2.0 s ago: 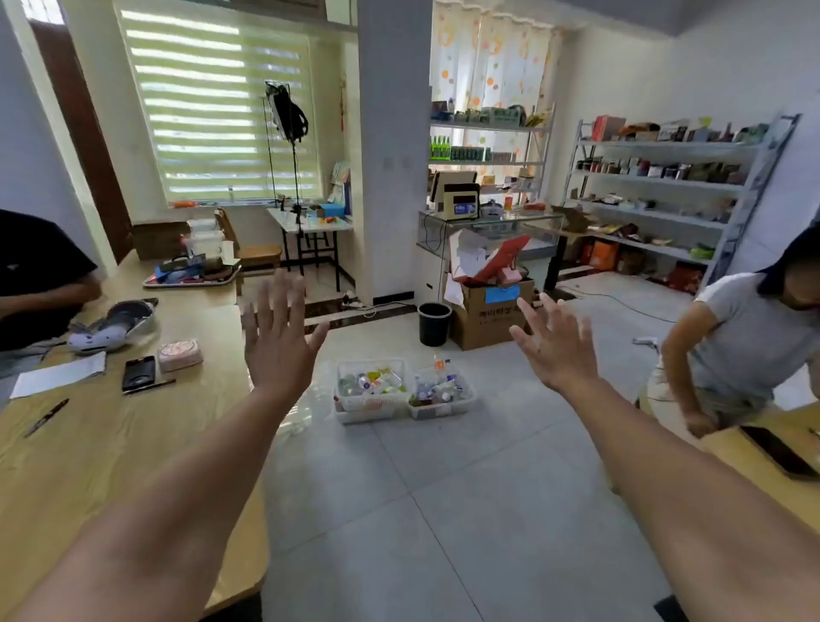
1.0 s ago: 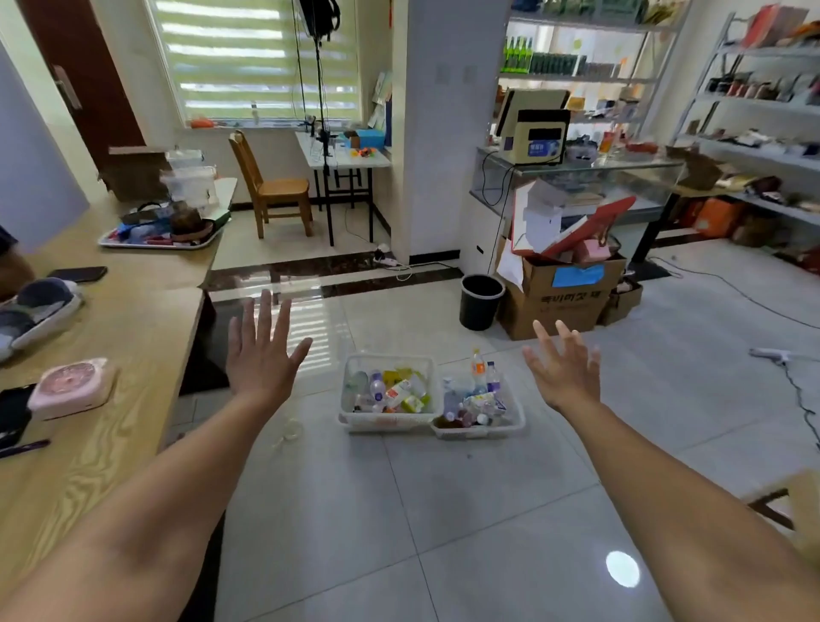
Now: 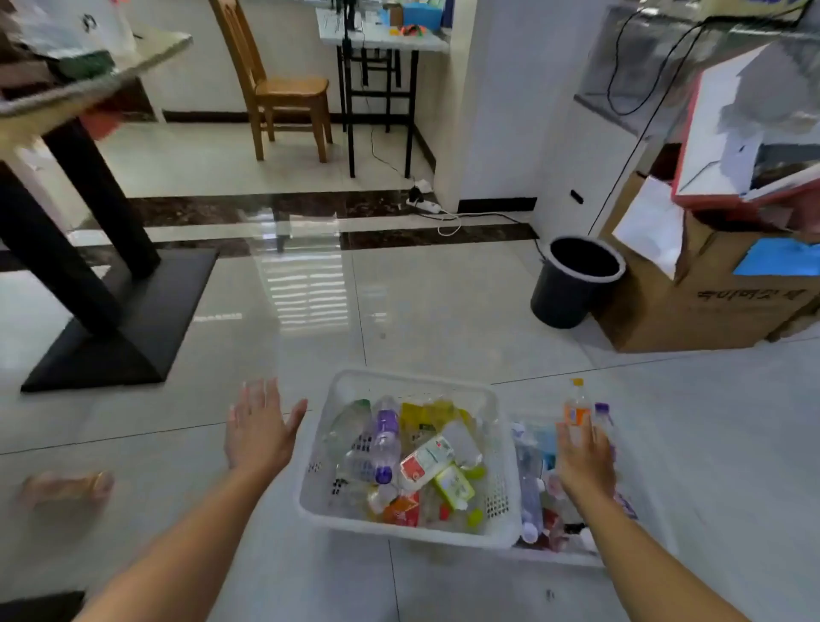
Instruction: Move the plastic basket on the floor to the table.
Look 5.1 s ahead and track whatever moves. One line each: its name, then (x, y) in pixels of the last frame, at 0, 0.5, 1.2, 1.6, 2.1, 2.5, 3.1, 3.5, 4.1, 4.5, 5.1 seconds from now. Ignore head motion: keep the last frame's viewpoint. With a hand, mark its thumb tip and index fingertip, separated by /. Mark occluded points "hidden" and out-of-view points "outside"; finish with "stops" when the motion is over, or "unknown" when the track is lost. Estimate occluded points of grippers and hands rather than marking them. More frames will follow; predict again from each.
white plastic basket: (410, 458) (410, 458) (409, 466) (408, 482) (380, 390) hidden hidden hidden hidden hidden hidden
purple-label water bottle: (386, 440) (386, 440) (384, 446) (379, 462) (335, 369) outside hidden hidden hidden hidden hidden
white bottle with flower label: (424, 464) (424, 464) (420, 468) (423, 488) (422, 397) (179, 41) hidden hidden hidden hidden hidden
green-capped water bottle: (346, 430) (346, 430) (343, 439) (332, 450) (232, 338) hidden hidden hidden hidden hidden hidden
clear bottle with red and white label: (359, 468) (359, 468) (360, 474) (349, 487) (245, 400) hidden hidden hidden hidden hidden hidden
yellow beverage bottle: (427, 417) (427, 417) (420, 423) (419, 432) (406, 322) (238, 59) hidden hidden hidden hidden hidden
clear bottle with lime cap: (457, 437) (457, 437) (454, 434) (457, 449) (477, 343) (422, 56) hidden hidden hidden hidden hidden
left hand: (300, 400)/(266, 379) (329, 411)/(310, 416) (316, 415)/(314, 439) (298, 419)/(293, 458) (174, 311)/(166, 378) unknown
right hand: (560, 424)/(581, 413) (510, 440)/(515, 452) (510, 431)/(510, 458) (513, 450)/(517, 480) (567, 333)/(586, 375) (653, 24)/(673, 140) unknown

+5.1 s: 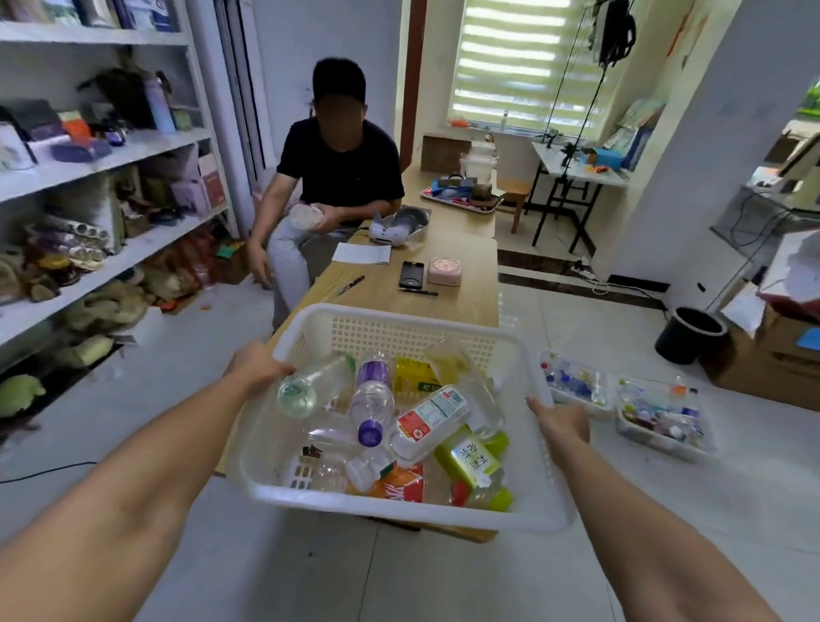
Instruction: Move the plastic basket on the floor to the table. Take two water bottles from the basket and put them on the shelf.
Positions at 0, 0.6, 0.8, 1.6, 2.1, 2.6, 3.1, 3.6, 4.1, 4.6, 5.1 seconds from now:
white plastic basket: (404, 421) (305, 381) (304, 371) (315, 353) (315, 353) (315, 353) (315, 353) (315, 353) hidden hidden hidden
purple-label water bottle: (373, 399) (317, 386) (317, 382) (323, 371) (323, 371) (330, 313) (372, 264) (502, 287) hidden hidden hidden
white bottle with flower label: (425, 425) (344, 407) (342, 399) (344, 381) (344, 381) (389, 319) (423, 285) (561, 338) hidden hidden hidden
green-capped water bottle: (315, 383) (224, 325) (233, 315) (249, 291) (249, 291) (249, 291) hidden hidden hidden hidden hidden
clear bottle with red and white label: (332, 432) (235, 369) (240, 356) (271, 346) (271, 346) (271, 346) (271, 346) (271, 346) hidden hidden hidden
yellow beverage bottle: (419, 377) (372, 372) (369, 368) (369, 360) (369, 360) (369, 360) (369, 360) hidden hidden hidden hidden
clear bottle with lime cap: (466, 391) (390, 382) (387, 374) (383, 349) (383, 349) (383, 349) (383, 349) hidden hidden hidden hidden
left hand: (293, 369)/(264, 368) (259, 361)/(238, 361) (261, 362)/(242, 360) (300, 358)/(331, 338) (311, 372)/(349, 363) (342, 308)/(351, 309) (383, 234)/(402, 250) (533, 248)/(567, 282) unknown
right hand: (527, 396)/(545, 419) (450, 396)/(458, 428) (446, 388)/(448, 420) (410, 382)/(405, 349) (360, 436)/(343, 399) (388, 322)/(407, 319) (433, 284)/(435, 287) (570, 339)/(577, 336) unknown

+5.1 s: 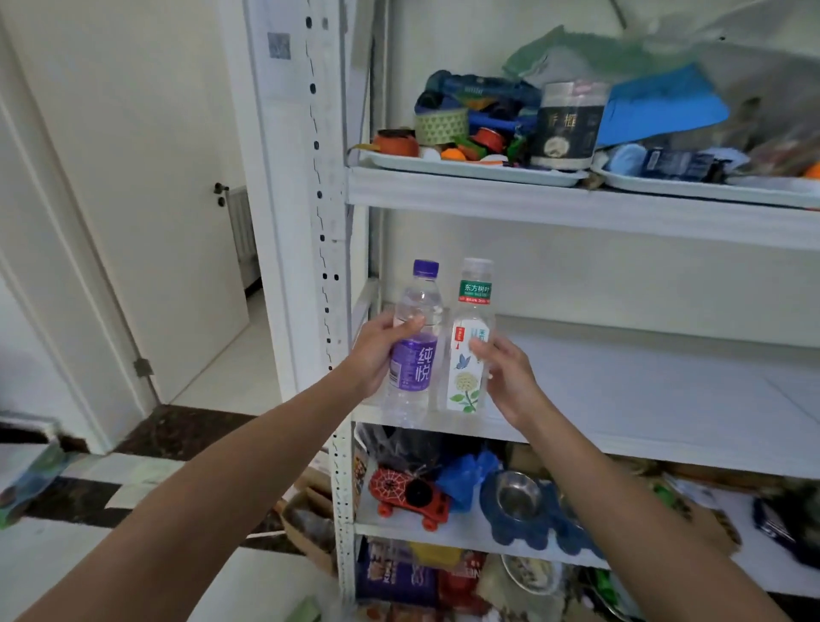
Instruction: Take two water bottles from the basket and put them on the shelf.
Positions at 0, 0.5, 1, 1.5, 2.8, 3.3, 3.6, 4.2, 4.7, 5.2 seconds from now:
purple-label water bottle: (414, 346) (423, 333) (412, 337) (404, 343) (402, 291) (403, 285) (404, 284) (404, 284) (404, 284) hidden
white bottle with flower label: (468, 344) (467, 337) (459, 348) (452, 357) (440, 307) (441, 298) (440, 297) (440, 297) (440, 297) hidden
left hand: (422, 325)/(422, 320) (430, 322)/(428, 311) (423, 323)/(414, 318) (426, 381)/(400, 351) (405, 309)/(395, 303) (410, 308)/(389, 293) (410, 321)/(381, 293) (425, 341)/(408, 305) (353, 466)/(299, 424) unknown
right hand: (467, 347)/(464, 344) (464, 347)/(474, 330) (456, 363)/(462, 339) (445, 383)/(456, 360) (436, 330)/(442, 317) (434, 321)/(447, 308) (437, 324)/(465, 301) (450, 350)/(470, 313) (369, 465)/(348, 397) unknown

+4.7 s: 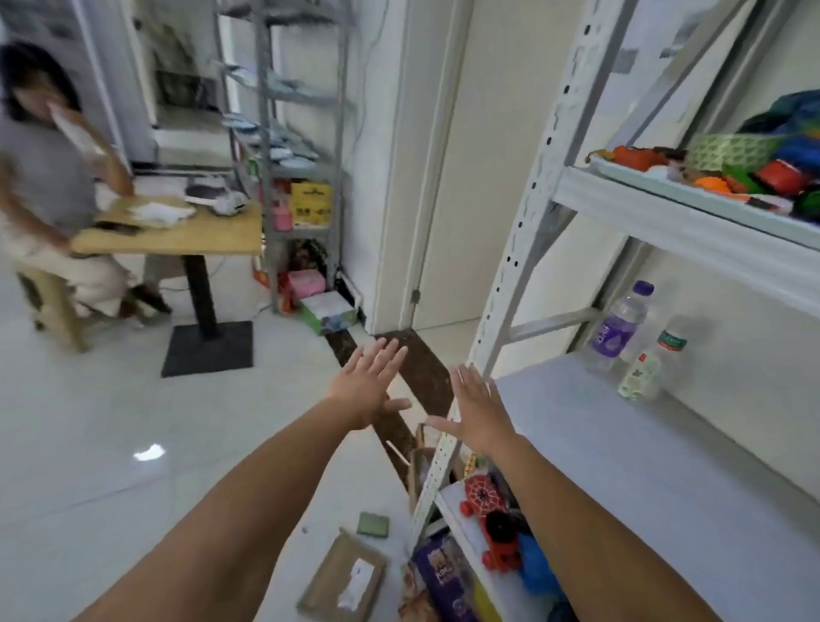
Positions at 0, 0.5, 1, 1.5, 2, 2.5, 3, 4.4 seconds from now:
left hand: (411, 397)/(402, 343) outside unknown
right hand: (425, 411)/(453, 359) outside unknown

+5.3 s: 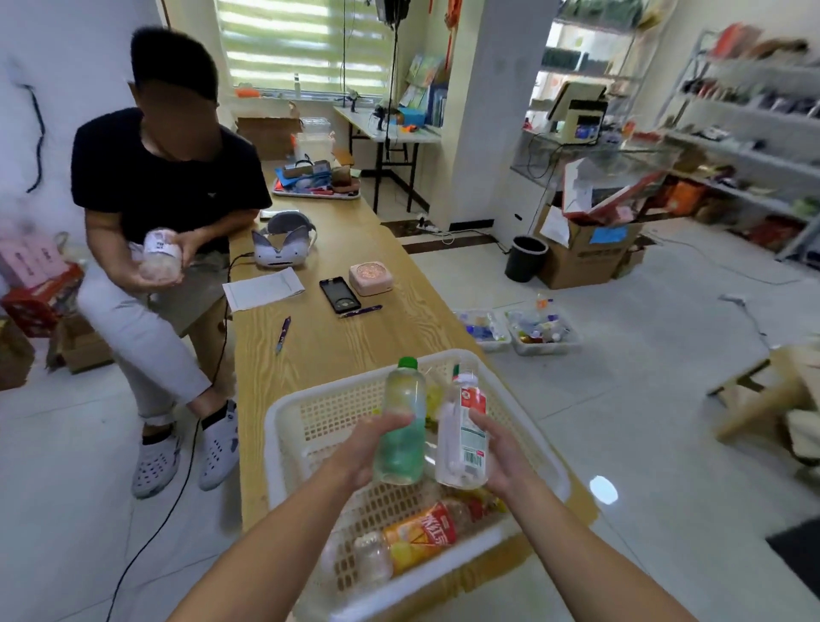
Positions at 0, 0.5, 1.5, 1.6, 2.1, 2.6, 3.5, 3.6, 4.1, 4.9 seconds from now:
green-capped water bottle: (402, 426) (665, 475) hidden hidden hidden hidden hidden hidden hidden hidden
clear bottle with red and white label: (464, 432) (785, 532) hidden hidden hidden hidden hidden hidden hidden hidden
left hand: (417, 422)/(420, 424) (680, 503)/(687, 485) unknown
right hand: (460, 416)/(446, 412) (760, 542)/(771, 512) unknown

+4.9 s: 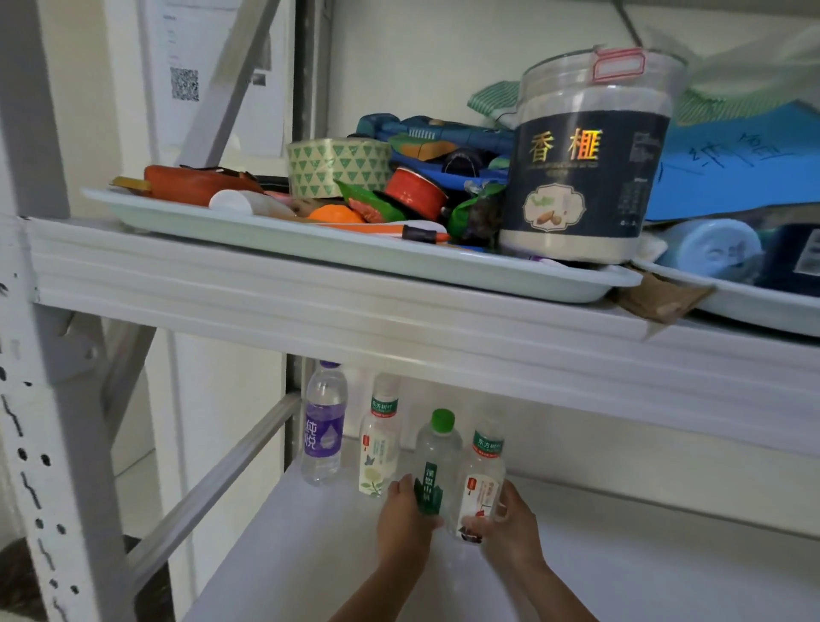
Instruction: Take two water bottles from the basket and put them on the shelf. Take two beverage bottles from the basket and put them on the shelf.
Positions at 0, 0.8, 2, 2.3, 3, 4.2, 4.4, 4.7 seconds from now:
left hand: (439, 514)/(423, 485) (429, 505)/(418, 451) unknown
right hand: (463, 527)/(483, 489) (466, 528)/(505, 477) unknown

